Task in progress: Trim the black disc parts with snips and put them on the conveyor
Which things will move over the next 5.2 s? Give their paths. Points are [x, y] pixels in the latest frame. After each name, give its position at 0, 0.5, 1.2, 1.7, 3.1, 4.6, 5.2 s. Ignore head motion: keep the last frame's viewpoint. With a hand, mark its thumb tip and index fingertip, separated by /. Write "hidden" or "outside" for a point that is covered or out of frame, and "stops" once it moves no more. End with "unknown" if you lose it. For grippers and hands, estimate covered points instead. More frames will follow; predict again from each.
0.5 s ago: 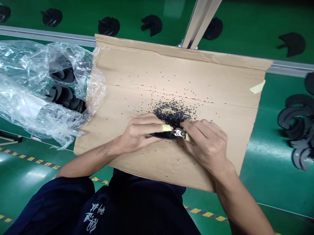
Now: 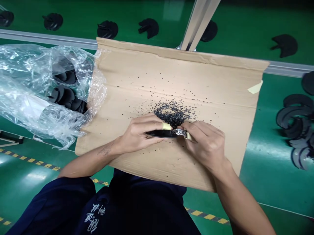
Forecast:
yellow-handled snips: [183, 133] [188, 131] [189, 132] [184, 135] [194, 124] [205, 130] [207, 130]
black assembled disc part: [162, 133] [164, 127] [172, 134] [174, 138] [124, 24] [101, 11] [101, 11]
black notched disc part: [150, 27] [150, 27] [150, 27] [150, 27] [150, 27] [184, 121] [185, 124]
left hand: [169, 138]/[174, 130] [167, 132]/[168, 123] [164, 132]/[174, 126] [165, 133]/[175, 128] [120, 33]/[125, 21] [63, 83]/[64, 84] [157, 111]/[161, 98]
right hand: [182, 126]/[180, 127] [176, 130]/[176, 123] [186, 128]/[180, 124] [181, 128]/[179, 126] [199, 122]/[195, 113] [183, 126]/[190, 130] [186, 130]/[197, 134]

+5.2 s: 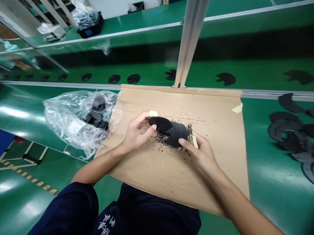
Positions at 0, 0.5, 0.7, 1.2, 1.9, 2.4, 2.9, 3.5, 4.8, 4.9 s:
yellow-handled snips: [193, 138] [194, 136] [191, 137] [187, 139] [188, 148] [183, 149] [181, 148] [183, 142] [180, 142] [185, 140]
black notched disc part: [178, 134] [181, 137] [180, 138] [178, 139] [176, 148] [174, 150] [172, 151] [165, 143] [165, 143] [164, 138]
small black disc part: [161, 124] [171, 130] [166, 132] [164, 133] [165, 142] [163, 144] [162, 146] [158, 140] [160, 142] [158, 136]
left hand: [157, 125]/[159, 117] [166, 140]/[171, 134] [167, 133]/[168, 123] [167, 134]/[169, 128] [171, 146]/[173, 135] [169, 147]/[173, 136] [168, 146]/[170, 141] [167, 143]/[170, 134] [167, 142]/[170, 136] [166, 139]/[167, 132]
right hand: [177, 137]/[188, 143] [178, 135]/[182, 136] [175, 137]/[181, 140] [171, 137]/[178, 142] [176, 144]/[176, 143] [172, 145]/[172, 144] [171, 146]/[170, 144] [178, 140]/[174, 134] [181, 139]/[176, 137] [178, 139]/[176, 135]

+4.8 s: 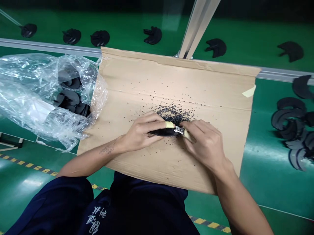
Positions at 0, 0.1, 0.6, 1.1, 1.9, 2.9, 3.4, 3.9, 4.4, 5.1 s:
yellow-handled snips: [183, 132] [189, 130] [185, 149] [187, 135] [184, 137] [191, 129] [199, 137] [185, 151] [191, 144] [191, 137]
black notched disc part: [164, 132] [163, 126] [170, 134] [171, 136] [173, 140] [123, 38] [118, 36] [118, 36] [112, 34] [96, 34]
small black disc part: [159, 132] [157, 126] [167, 133] [166, 134] [168, 138] [121, 38] [116, 37] [116, 37] [110, 34] [94, 34]
black notched disc part: [154, 35] [154, 35] [154, 35] [154, 35] [154, 35] [154, 35] [179, 46] [169, 148] [184, 144] [179, 134]
left hand: [168, 133]/[173, 126] [167, 130]/[170, 121] [161, 128]/[173, 129] [164, 130]/[175, 127] [167, 135]/[177, 130] [140, 28]/[136, 23] [160, 49]/[160, 52] [119, 65]/[121, 71] [113, 35]/[109, 26] [71, 99]/[81, 92]
right hand: [184, 128]/[178, 125] [181, 128]/[179, 123] [178, 141]/[174, 139] [188, 128]/[182, 124] [189, 126]/[183, 127] [201, 126]/[191, 120] [203, 130]/[197, 114] [189, 141]/[176, 141] [197, 136]/[184, 135] [184, 132]/[181, 131]

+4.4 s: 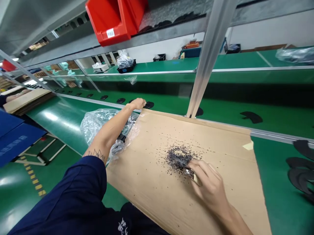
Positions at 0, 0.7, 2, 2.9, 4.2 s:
yellow-handled snips: [192, 174] [193, 170] [202, 164] [196, 166] [197, 170]
black notched disc part: [149, 104] [147, 111] stops
black notched disc part: [183, 163] [182, 158] [190, 161] [185, 163] [184, 165]
small black disc part: hidden hidden [175, 152] [175, 158] [176, 162]
left hand: [149, 105]/[148, 102] [116, 131]/[122, 128] [174, 151]/[172, 144] [179, 159]/[180, 149] [181, 166]/[183, 159]
right hand: [197, 169]/[186, 165] [187, 165]/[185, 163] [189, 156]/[192, 161] [182, 159]/[185, 162] [182, 165]/[186, 164]

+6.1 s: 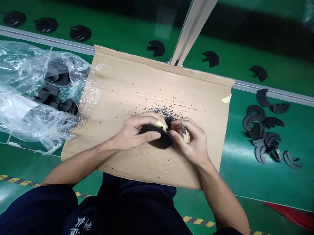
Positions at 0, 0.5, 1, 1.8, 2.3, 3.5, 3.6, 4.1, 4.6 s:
yellow-handled snips: [185, 133] [176, 127] [175, 125] [178, 130] [179, 132] [176, 131] [180, 128] [175, 146] [183, 129]
black notched disc part: [159, 137] [161, 129] [157, 126] [158, 127] [159, 130] [158, 129] [156, 125] [165, 131] [165, 130]
small black disc part: [154, 133] [155, 127] [152, 124] [153, 126] [155, 129] [153, 129] [151, 125] [162, 130] [161, 128]
left hand: [165, 136]/[168, 131] [165, 129]/[168, 123] [163, 123]/[165, 117] [165, 130]/[166, 122] [165, 134]/[169, 124] [167, 134]/[168, 125] [166, 129]/[165, 119] [161, 129]/[169, 125] [160, 127]/[168, 121]
right hand: [170, 130]/[171, 125] [173, 129]/[175, 120] [172, 125]/[171, 109] [174, 134]/[174, 119] [175, 136]/[175, 122] [176, 131]/[176, 121] [177, 129]/[178, 121] [172, 139]/[171, 134] [182, 127]/[180, 120]

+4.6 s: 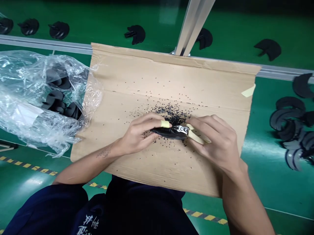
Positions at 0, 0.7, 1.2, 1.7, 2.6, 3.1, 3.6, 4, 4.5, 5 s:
yellow-handled snips: [189, 133] [186, 135] [185, 136] [194, 123] [206, 127] [196, 149] [203, 141] [209, 134] [206, 134] [194, 132]
black notched disc part: [168, 133] [168, 137] [169, 139] [160, 125] [80, 23] stops
small black disc part: [163, 131] [163, 135] [164, 137] [155, 123] [77, 23] stops
black notched disc part: [136, 34] [136, 34] [136, 34] [136, 34] [134, 19] [170, 135] [184, 131] [188, 133] [187, 139] [177, 136]
small black disc part: hidden hidden hidden hidden hidden hidden hidden [68, 81] [169, 130] [164, 129]
left hand: [161, 130]/[170, 125] [161, 131]/[172, 128] [162, 134]/[172, 129] [148, 116]/[163, 113] [124, 15]/[131, 17] [149, 117]/[150, 117] [79, 83]/[74, 74] [66, 81]/[63, 65] [160, 134]/[168, 135] [168, 133]/[170, 114]
right hand: [188, 129]/[185, 122] [184, 131]/[184, 124] [186, 130]/[183, 126] [194, 121]/[193, 116] [210, 124]/[204, 110] [183, 142]/[184, 141] [186, 133]/[191, 128] [189, 128]/[193, 126] [185, 133]/[187, 130] [175, 134]/[175, 125]

